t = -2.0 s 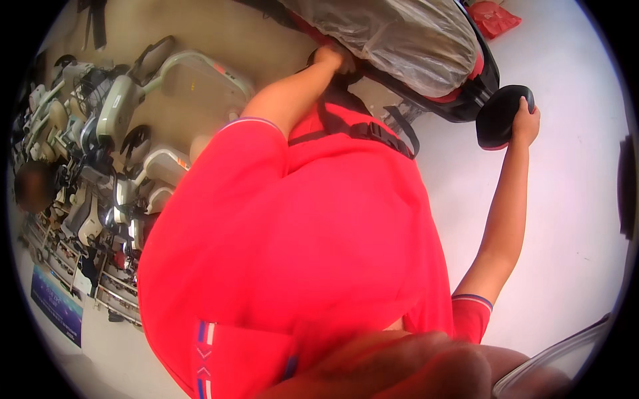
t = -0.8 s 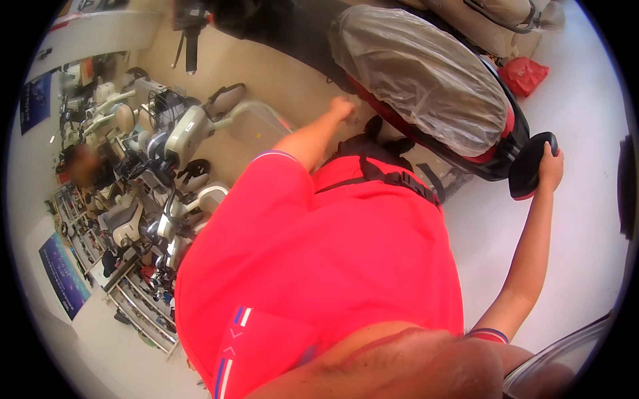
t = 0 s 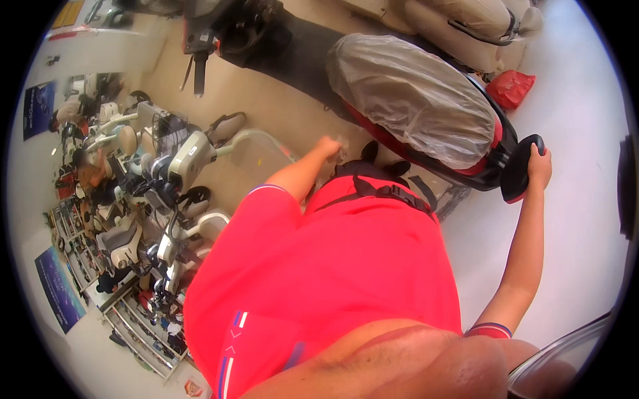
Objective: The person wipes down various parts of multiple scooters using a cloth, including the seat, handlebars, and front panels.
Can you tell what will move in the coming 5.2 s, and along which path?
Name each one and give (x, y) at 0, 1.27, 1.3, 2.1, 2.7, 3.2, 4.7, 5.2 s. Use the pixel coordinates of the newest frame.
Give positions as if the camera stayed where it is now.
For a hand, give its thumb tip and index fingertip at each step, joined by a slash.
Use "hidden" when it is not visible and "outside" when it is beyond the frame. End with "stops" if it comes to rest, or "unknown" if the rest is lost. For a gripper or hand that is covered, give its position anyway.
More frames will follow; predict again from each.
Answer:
grey-brown wiping cloth: (340, 151) (520, 170) (524, 174) (491, 146) (488, 138) (482, 146) (445, 177) (428, 175)
left hand: (338, 146)/(332, 148) (517, 175)/(520, 170) (519, 181)/(524, 175) (512, 164)/(518, 134) (504, 175)/(515, 144) (505, 176)/(516, 145) (495, 182)/(493, 144) (500, 202)/(494, 156)
right hand: (532, 141)/(541, 145) (516, 180)/(521, 171) (516, 184)/(520, 174) (487, 151)/(491, 148) (485, 149)/(489, 147) (481, 144)/(481, 145) (445, 181)/(445, 180) (423, 174)/(420, 180)

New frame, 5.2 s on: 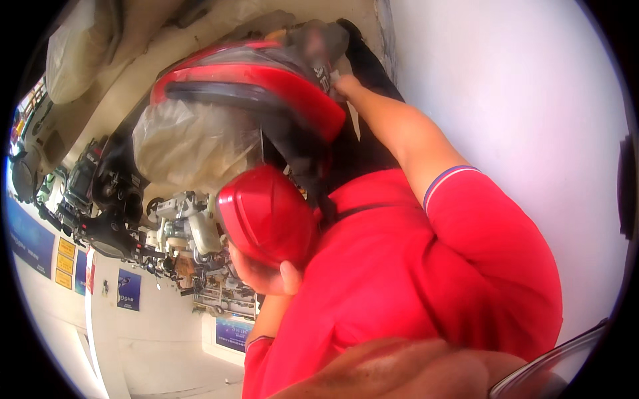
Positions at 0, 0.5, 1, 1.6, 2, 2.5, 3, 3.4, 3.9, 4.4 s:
grey-brown wiping cloth: (337, 74) (324, 46) (354, 58) (389, 76) (340, 88) (274, 111) (216, 138) (157, 220) (143, 247) (120, 249)
left hand: (288, 265)/(231, 248) (291, 267)/(236, 254) (296, 217)/(245, 202) (304, 183)/(293, 168) (294, 188)/(291, 178) (236, 175)/(240, 170) (188, 215)/(190, 204) (170, 220)/(176, 209) (134, 234)/(142, 232) (138, 243)/(144, 237)
right hand: (330, 81)/(336, 85) (321, 66)/(321, 56) (354, 112)/(354, 109) (381, 87)/(385, 71) (412, 98)/(426, 94) (331, 104)/(353, 92) (216, 145)/(223, 135) (156, 222)/(159, 218) (146, 249)/(143, 246) (121, 254)/(117, 249)

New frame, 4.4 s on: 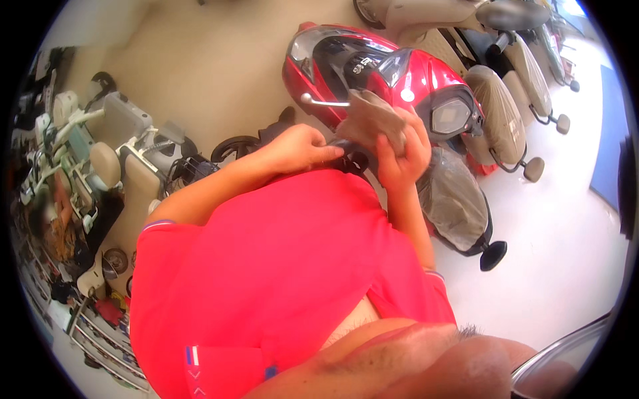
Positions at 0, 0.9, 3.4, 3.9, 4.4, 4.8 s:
grey-brown wiping cloth: (371, 120) (363, 106) hidden outside (294, 57) (314, 40)
left hand: (338, 156)/(319, 158) (231, 82)/(226, 81) outside unknown
right hand: (383, 134)/(392, 120) (379, 108)/(389, 107) unknown

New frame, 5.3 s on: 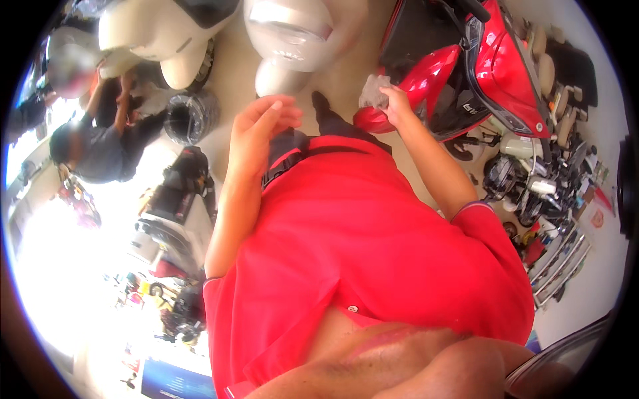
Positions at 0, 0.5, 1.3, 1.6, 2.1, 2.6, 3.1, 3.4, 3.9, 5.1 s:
grey-brown wiping cloth: (374, 92) (303, 7) outside outside outside outside outside (322, 22) (335, 16) hidden
left hand: (276, 103)/(290, 102) (217, 70)/(228, 73) (218, 71)/(225, 74) (231, 71)/(237, 73) (227, 76)/(232, 77) unknown
right hand: (380, 88)/(376, 83) (294, 19)/(310, 1) outside outside outside outside outside (338, 34)/(332, 24) (341, 16)/(338, 7) (337, 20)/(339, 21)

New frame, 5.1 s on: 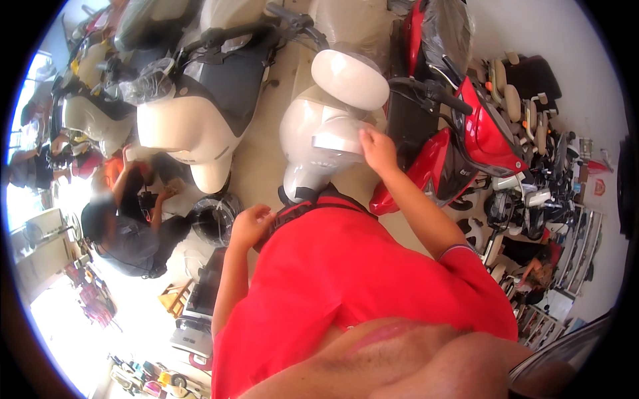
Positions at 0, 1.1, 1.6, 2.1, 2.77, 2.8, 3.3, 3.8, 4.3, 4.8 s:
grey-brown wiping cloth: hidden (393, 136) (343, 106) (343, 106) (353, 138) (354, 139) (359, 158) (351, 200) (346, 186) (340, 171)
left hand: (272, 214)/(268, 211) (233, 244)/(235, 247) (262, 260)/(260, 264) (259, 258)/(259, 265) (258, 250)/(260, 256) (259, 250)/(260, 256) (263, 246)/(264, 249) (251, 267)/(251, 267) (246, 253)/(249, 256) (263, 272)/(264, 278)
right hand: (361, 133)/(359, 132) (402, 125)/(404, 118) (351, 103)/(349, 95) (349, 110)/(349, 101) (359, 116)/(358, 111) (360, 120)/(360, 115) (364, 151)/(369, 147) (355, 197)/(360, 192) (380, 117)/(376, 114) (353, 157)/(357, 156)

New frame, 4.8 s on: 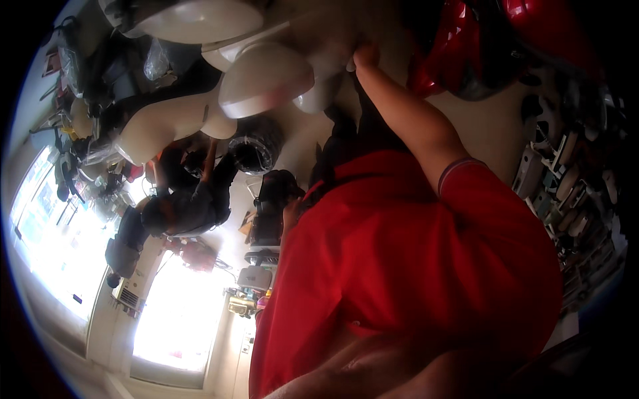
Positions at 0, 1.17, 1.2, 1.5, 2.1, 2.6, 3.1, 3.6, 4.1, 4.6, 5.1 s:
grey-brown wiping cloth: (350, 60) (313, 23) (315, 26) (343, 59) outside outside outside outside outside outside outside
left hand: (299, 197)/(303, 202) (321, 183)/(322, 180) (320, 183)/(321, 180) (315, 173)/(316, 170) (309, 168)/(310, 166) (313, 161)/(314, 160) (315, 162)/(315, 163) (316, 163)/(316, 161) (310, 153)/(312, 155) (317, 169)/(319, 169) (306, 159)/(309, 158)
right hand: (360, 39)/(367, 35) (321, 14)/(320, 4) (325, 19)/(322, 10) (355, 34)/(342, 26) outside outside outside outside outside outside outside

